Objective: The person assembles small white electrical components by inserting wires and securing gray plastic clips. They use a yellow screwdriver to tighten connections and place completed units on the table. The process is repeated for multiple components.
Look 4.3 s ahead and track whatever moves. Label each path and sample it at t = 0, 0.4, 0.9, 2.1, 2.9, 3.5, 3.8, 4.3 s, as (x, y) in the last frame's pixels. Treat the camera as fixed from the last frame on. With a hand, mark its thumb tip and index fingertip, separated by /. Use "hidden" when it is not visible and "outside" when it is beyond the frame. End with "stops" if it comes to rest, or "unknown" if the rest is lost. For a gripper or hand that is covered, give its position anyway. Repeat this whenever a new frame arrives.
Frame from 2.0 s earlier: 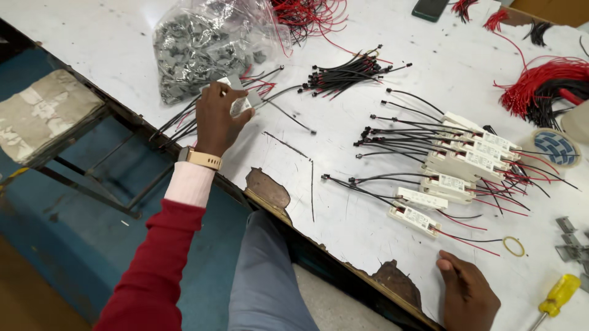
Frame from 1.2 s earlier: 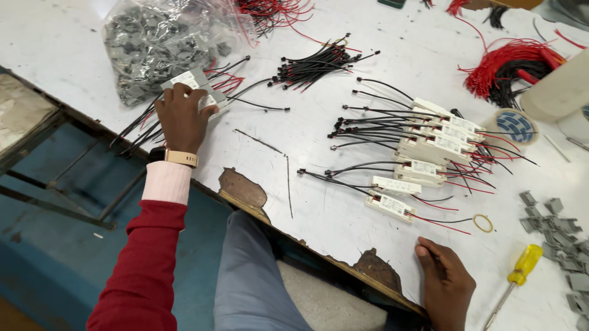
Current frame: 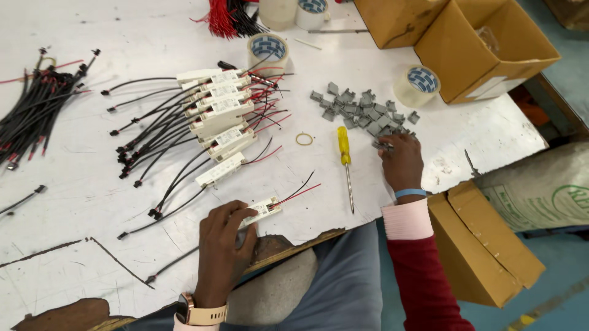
white wired module: (257, 212) (258, 210) (252, 219) (253, 222) (253, 222) (261, 227) (259, 231) (262, 235)
gray plastic clip: (385, 145) (393, 146) (312, 193) (265, 215) (262, 215) (273, 225) stops
left hand: (255, 226)/(253, 214) (266, 229)/(262, 203) (260, 225)/(256, 206) (257, 230)/(255, 208) (258, 230)/(252, 212) (267, 242)/(246, 206) (266, 242)/(253, 215) (270, 243)/(254, 219)
right hand: (383, 149)/(384, 140) (374, 143)/(379, 140) (324, 189)/(310, 183) (266, 225)/(262, 201) (284, 224)/(284, 195) (269, 229)/(266, 208) (265, 232)/(258, 212) (266, 229)/(259, 214)

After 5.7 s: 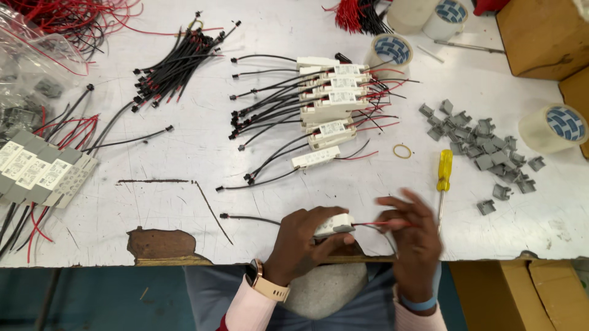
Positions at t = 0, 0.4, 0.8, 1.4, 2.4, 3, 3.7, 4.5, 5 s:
white wired module: (331, 226) (336, 219) (348, 238) (341, 226) (309, 192) (310, 209) (318, 206) (324, 216) (323, 218)
gray plastic clip: (344, 227) (352, 219) (367, 243) hidden hidden hidden hidden hidden hidden
gray plastic clip: (486, 207) (486, 207) (492, 208) (499, 209) (500, 209) (511, 208) (339, 204) (343, 213) (343, 215)
left hand: (353, 239)/(344, 211) (345, 230)/(342, 206) (349, 239)/(367, 222) (338, 253)/(349, 249) (300, 210)/(306, 189) (295, 226)/(304, 218) (330, 215)/(327, 191) (330, 224)/(328, 202) (347, 223)/(332, 202)
right hand: (393, 218)/(399, 190) (419, 210)/(387, 202) (454, 209)/(455, 197) (483, 206)/(495, 200) (487, 207)/(492, 196) (487, 208)/(497, 192) (334, 217)/(342, 204) (342, 222)/(341, 204) (343, 221)/(341, 208)

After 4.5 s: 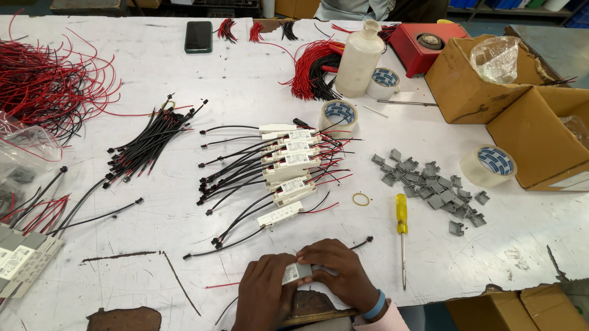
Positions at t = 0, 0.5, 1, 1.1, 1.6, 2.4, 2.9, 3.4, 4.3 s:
gray plastic clip: (304, 269) (302, 270) (303, 269) (302, 273) (305, 278) (302, 286) (300, 284) (299, 286) (299, 273)
left hand: (297, 283)/(293, 259) (311, 279)/(296, 259) (304, 278)/(292, 256) (303, 280)/(292, 258) (309, 287)/(291, 270) (316, 321)/(298, 270) (318, 311)/(292, 279) (316, 309)/(291, 285) (310, 288)/(298, 260)
right hand: (306, 279)/(303, 260) (308, 277)/(302, 264) (305, 278)/(302, 248) (302, 280)/(298, 252) (307, 276)/(302, 264) (307, 293)/(300, 263) (308, 299)/(298, 263) (312, 299)/(299, 270) (320, 277)/(312, 267)

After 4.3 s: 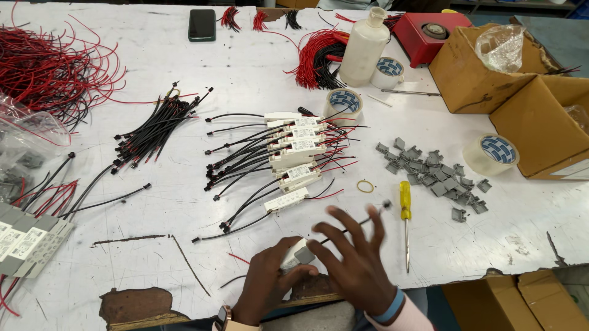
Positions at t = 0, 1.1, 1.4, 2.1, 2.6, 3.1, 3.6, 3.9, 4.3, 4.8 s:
white wired module: (293, 257) (280, 259) (277, 261) (273, 265) (283, 254) (299, 251) (302, 258) stops
gray plastic clip: hidden (284, 290) (281, 290) (283, 291) (285, 291) (287, 277) (289, 265) (291, 262) (292, 262) hidden
gray plastic clip: (305, 255) (284, 258) (282, 261) (277, 268) (288, 252) (316, 244) (317, 251) (321, 248) (321, 249) (316, 251)
yellow-handled screwdriver: (406, 214) (406, 214) (406, 214) (406, 214) (406, 214) (404, 214) (336, 275) (370, 259) (345, 268) (341, 266)
left hand: (316, 269)/(304, 243) (305, 264)/(299, 245) (303, 268)/(302, 255) (299, 271)/(286, 248) (307, 265)/(293, 240) (311, 261)/(302, 240) (314, 270)/(303, 247) stops
right hand: (326, 258)/(319, 248) (296, 260)/(288, 241) (296, 264)/(287, 245) (292, 274)/(281, 253) (304, 257)/(294, 239) (399, 232)/(415, 232) (358, 302)/(353, 304) (369, 297)/(369, 307) (360, 297)/(357, 301) (359, 286)/(354, 305)

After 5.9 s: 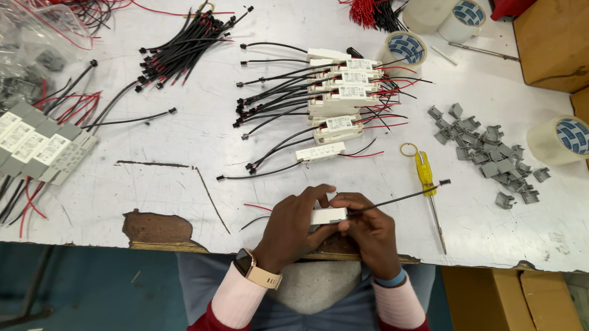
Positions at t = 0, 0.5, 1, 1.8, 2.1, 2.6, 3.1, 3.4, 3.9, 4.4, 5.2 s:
white wired module: (325, 217) (327, 218) (328, 220) (312, 219) (97, 214) outside outside outside hidden hidden hidden
white wired module: (320, 152) (320, 152) (320, 152) (320, 152) (320, 152) (320, 152) (320, 152) (320, 152) (329, 171) (335, 189) (341, 200)
gray plastic clip: (342, 218) (340, 220) (342, 221) (325, 218) (93, 186) outside outside outside hidden hidden hidden
gray plastic clip: (504, 200) (504, 200) (504, 200) (504, 200) (504, 200) (504, 200) (504, 200) (504, 200) (504, 200) (514, 200) (397, 201)
left hand: (344, 228)/(331, 191) (348, 235)/(331, 195) (347, 235)/(327, 201) (311, 207)/(307, 192) (154, 183)/(94, 167) outside (5, 119)/outside (188, 141)/(176, 117) (317, 190)/(332, 168) (348, 208)/(356, 187) (344, 220)/(364, 202)
right hand: (341, 221)/(337, 201) (343, 228)/(332, 207) (343, 230)/(331, 208) (385, 209)/(385, 201) (382, 199)/(384, 192) (378, 195)/(378, 188) (382, 199)/(383, 188) (395, 200)/(396, 186) (564, 214)/outside (503, 197)/(524, 187) (398, 204)/(400, 197)

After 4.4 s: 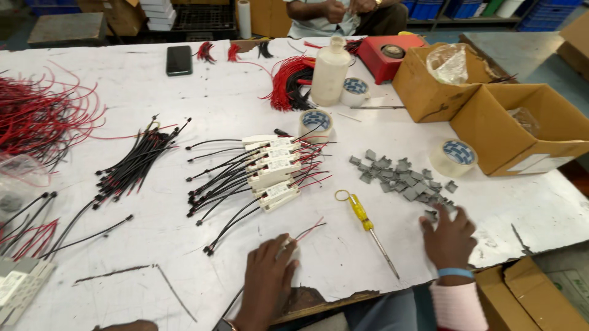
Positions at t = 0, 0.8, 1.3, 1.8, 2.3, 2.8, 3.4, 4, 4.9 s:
white wired module: (278, 251) (289, 260) (289, 258) (289, 260) (286, 262) (285, 265) stops
gray plastic clip: (431, 217) (330, 245) (318, 250) (311, 251) (302, 257) (300, 260) (296, 262) (304, 262) (299, 266)
left hand: (292, 265)/(294, 244) (296, 278)/(307, 256) (298, 273)/(302, 252) (295, 272)/(299, 253) (295, 273)/(292, 247) (295, 275)/(292, 246) (294, 278)/(293, 248) (298, 277)/(287, 247) (295, 274)/(287, 255)
right hand: (422, 217)/(434, 204) (331, 248)/(332, 241) (312, 260)/(313, 237) (312, 260)/(304, 238) (307, 265)/(301, 245) (305, 268)/(297, 248) (302, 269)/(297, 254) (304, 265)/(300, 249) (304, 267)/(296, 249)

